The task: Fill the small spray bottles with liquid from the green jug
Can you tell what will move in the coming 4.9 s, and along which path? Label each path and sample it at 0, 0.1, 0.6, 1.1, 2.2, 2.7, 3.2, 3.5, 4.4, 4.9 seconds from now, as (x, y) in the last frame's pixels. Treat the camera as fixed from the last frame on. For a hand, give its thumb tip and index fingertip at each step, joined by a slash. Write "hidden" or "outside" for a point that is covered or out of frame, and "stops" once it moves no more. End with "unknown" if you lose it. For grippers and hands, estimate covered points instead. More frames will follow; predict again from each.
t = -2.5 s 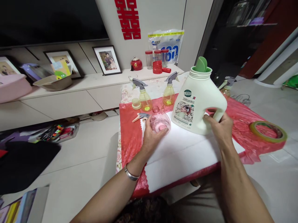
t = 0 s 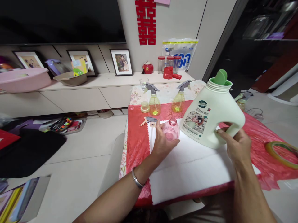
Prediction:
grey and pink trigger spray head: (149, 121) (149, 121) (151, 121) (147, 116) (169, 100) (179, 112) (179, 112) (178, 114) (177, 116) (177, 117)
left hand: (179, 141)/(160, 119) (180, 141)/(160, 121) (154, 131)/(150, 122) (148, 126)/(147, 124) (175, 113)/(173, 113) (175, 119)/(174, 119) (175, 120)/(175, 120) (176, 124)/(171, 116) (174, 122)/(172, 118) (173, 122)/(172, 119)
right hand: (218, 131)/(222, 124) (218, 131)/(222, 125) (217, 131)/(222, 125) (236, 131)/(239, 122) (227, 126)/(231, 121) (192, 128)/(205, 107) (189, 123)/(186, 118) (189, 121)/(185, 118) (186, 124)/(183, 125) (189, 119)/(179, 122)

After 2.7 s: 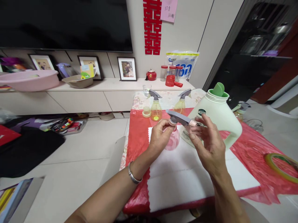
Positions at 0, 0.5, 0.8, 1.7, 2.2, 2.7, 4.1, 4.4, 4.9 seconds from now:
grey and pink trigger spray head: (179, 118) (179, 119) (179, 120) (178, 122) (177, 123) (177, 124) (174, 125) stops
left hand: (175, 125)/(175, 125) (176, 126)/(175, 126) (177, 130)/(172, 122) (174, 128)/(173, 124) (174, 128)/(173, 125) (174, 128)/(171, 124) (170, 128)/(170, 123) stops
right hand: (191, 135)/(204, 115) (189, 129)/(186, 125) (189, 128)/(185, 125) (186, 130)/(183, 131) (189, 126)/(180, 128) (178, 130)/(179, 135) (174, 129)/(172, 124) (175, 129)/(172, 124) (174, 129)/(173, 126)

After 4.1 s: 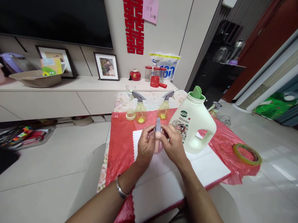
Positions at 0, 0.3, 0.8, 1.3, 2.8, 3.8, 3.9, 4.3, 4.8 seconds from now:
left hand: (154, 132)/(155, 126) (156, 132)/(155, 126) (154, 131)/(157, 125) (155, 132)/(158, 126) (154, 133)/(157, 130) (155, 137)/(158, 127) (155, 137)/(158, 126) (166, 135)/(160, 127) (162, 133)/(159, 128)
right hand: (159, 133)/(157, 127) (160, 132)/(157, 126) (158, 132)/(158, 129) (158, 133)/(158, 131) (158, 133)/(161, 134) (157, 134)/(160, 130) (156, 133)/(160, 130) (159, 134)/(161, 129) (154, 143)/(157, 131)

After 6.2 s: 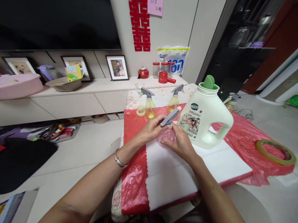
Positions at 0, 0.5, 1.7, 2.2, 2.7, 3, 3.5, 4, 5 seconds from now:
pink translucent spray bottle: (167, 136) (168, 137) (170, 136) (169, 136) (168, 135) (168, 136) (168, 134) (173, 136) (251, 118)
grey and pink trigger spray head: (170, 117) (171, 118) (173, 123) (173, 121) (172, 120) (172, 121) (173, 121) (210, 107) (264, 105)
left hand: (172, 126)/(171, 124) (171, 128)/(172, 124) (173, 127)/(170, 122) (171, 129)/(169, 122) (169, 125)/(168, 120) (173, 129)/(168, 121) (168, 126)/(168, 120) (161, 122)/(164, 121) (166, 125)/(166, 123)
right hand: (163, 140)/(167, 124) (162, 140)/(167, 126) (166, 137)/(167, 129) (163, 136)/(168, 129) (162, 138)/(169, 128) (162, 139)/(169, 126) (161, 140)/(168, 127) (183, 141)/(189, 122) (246, 115)/(250, 116)

